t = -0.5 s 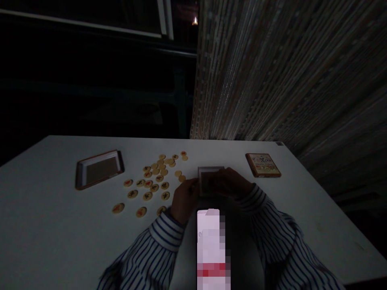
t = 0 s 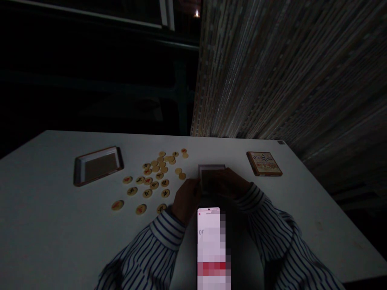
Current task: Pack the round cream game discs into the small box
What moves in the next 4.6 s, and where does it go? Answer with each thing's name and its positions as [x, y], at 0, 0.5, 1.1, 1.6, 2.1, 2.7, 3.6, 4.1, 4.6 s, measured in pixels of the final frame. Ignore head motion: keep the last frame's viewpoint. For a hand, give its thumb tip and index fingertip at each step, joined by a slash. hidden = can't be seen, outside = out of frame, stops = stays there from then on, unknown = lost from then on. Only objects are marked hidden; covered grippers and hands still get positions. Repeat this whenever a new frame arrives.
left hand: [200, 186]/[202, 180] [200, 187]/[203, 182] [200, 187]/[203, 182] [200, 187]/[203, 182] [200, 188]/[203, 181] [200, 188]/[203, 181] [194, 182]/[196, 177] [167, 176]/[168, 170] [158, 173]/[158, 168]

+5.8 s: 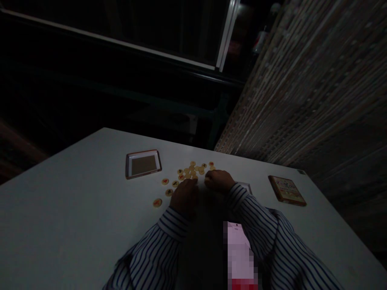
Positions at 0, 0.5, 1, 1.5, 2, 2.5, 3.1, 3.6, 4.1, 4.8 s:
cream disc with red character: hidden hidden hidden hidden hidden hidden hidden hidden [210, 185] [202, 188]
left hand: [196, 187]/[198, 181] [199, 187]/[200, 180] [202, 187]/[203, 181] [202, 185]/[202, 180] [200, 184]/[198, 181] [194, 182]/[194, 180] [192, 184]/[195, 180] [195, 186]/[197, 182] [197, 189]/[199, 184] [204, 190]/[205, 184]
right hand: [207, 182]/[207, 178] [206, 177]/[203, 177] [204, 179]/[200, 180] [205, 182]/[202, 179] [203, 185]/[198, 178] [205, 182]/[203, 176] [204, 180]/[208, 179] [209, 187]/[211, 181] [210, 185]/[210, 184] [206, 184]/[203, 184]

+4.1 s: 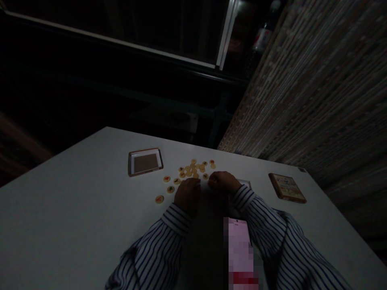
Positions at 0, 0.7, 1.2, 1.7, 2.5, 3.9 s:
cream disc with red character: [211, 182] [203, 185] [205, 183] [206, 184] hidden hidden
left hand: [197, 186]/[200, 182] [204, 187]/[205, 181] [206, 185]/[206, 181] [208, 184]/[207, 180] [212, 187]/[207, 181] [233, 190]/[231, 187]
right hand: [211, 183]/[211, 182] [207, 181]/[204, 181] [208, 181]/[205, 181] [211, 182]/[209, 181] [227, 183]/[223, 180] [237, 191]/[233, 190]

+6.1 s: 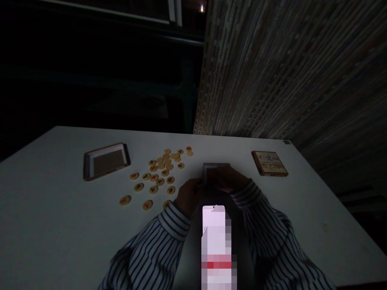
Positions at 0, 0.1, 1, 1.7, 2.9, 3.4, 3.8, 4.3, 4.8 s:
left hand: [203, 187]/[204, 180] [203, 187]/[204, 180] [203, 188]/[206, 181] [204, 188]/[206, 181] [203, 187]/[203, 183] [177, 177]/[176, 175] [149, 164]/[150, 162] [153, 171]/[156, 167] [154, 172]/[158, 168]

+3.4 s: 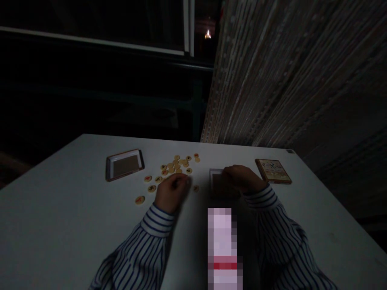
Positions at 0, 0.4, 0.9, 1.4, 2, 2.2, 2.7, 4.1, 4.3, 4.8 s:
cream disc with dark character: [197, 160] [197, 160] hidden hidden [181, 165] [178, 168] [175, 170] [196, 166] [195, 164] hidden
left hand: [187, 180]/[186, 178] [164, 167]/[164, 166] [166, 174]/[168, 171] [166, 175]/[170, 172] [171, 175]/[172, 169] [172, 174]/[173, 168] [172, 173]/[173, 168] [147, 168]/[149, 164] [146, 166]/[148, 163] [155, 160]/[158, 157]
right hand: [226, 177]/[225, 178] [216, 172]/[216, 174] [188, 165]/[189, 162] [183, 165]/[184, 163] [178, 165]/[179, 165] [176, 165]/[177, 166] [173, 167]/[173, 167] [193, 168]/[194, 166] [192, 167]/[193, 165] [176, 165]/[175, 166]

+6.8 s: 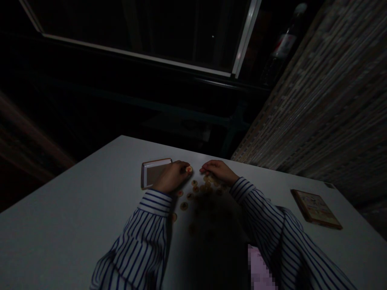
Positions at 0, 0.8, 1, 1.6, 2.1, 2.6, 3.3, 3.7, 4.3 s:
cream disc with red character: [189, 169] [186, 181] hidden hidden hidden hidden [201, 178] [200, 177] hidden
round cream game disc: hidden hidden hidden hidden [206, 173] [208, 176] [213, 178] hidden hidden
left hand: [192, 170]/[192, 169] [187, 183]/[185, 185] [187, 183]/[185, 185] [189, 180]/[190, 174] [205, 178]/[205, 170] [209, 178]/[211, 175] [204, 180]/[204, 178] [203, 179]/[200, 179] [202, 180]/[199, 183]
right hand: [203, 167]/[202, 169] [204, 190]/[202, 186] [204, 190]/[202, 187] [203, 186]/[201, 183] [209, 172]/[206, 172] [210, 175]/[210, 174] [214, 175]/[213, 176] [216, 181]/[214, 182] [210, 194]/[209, 190]

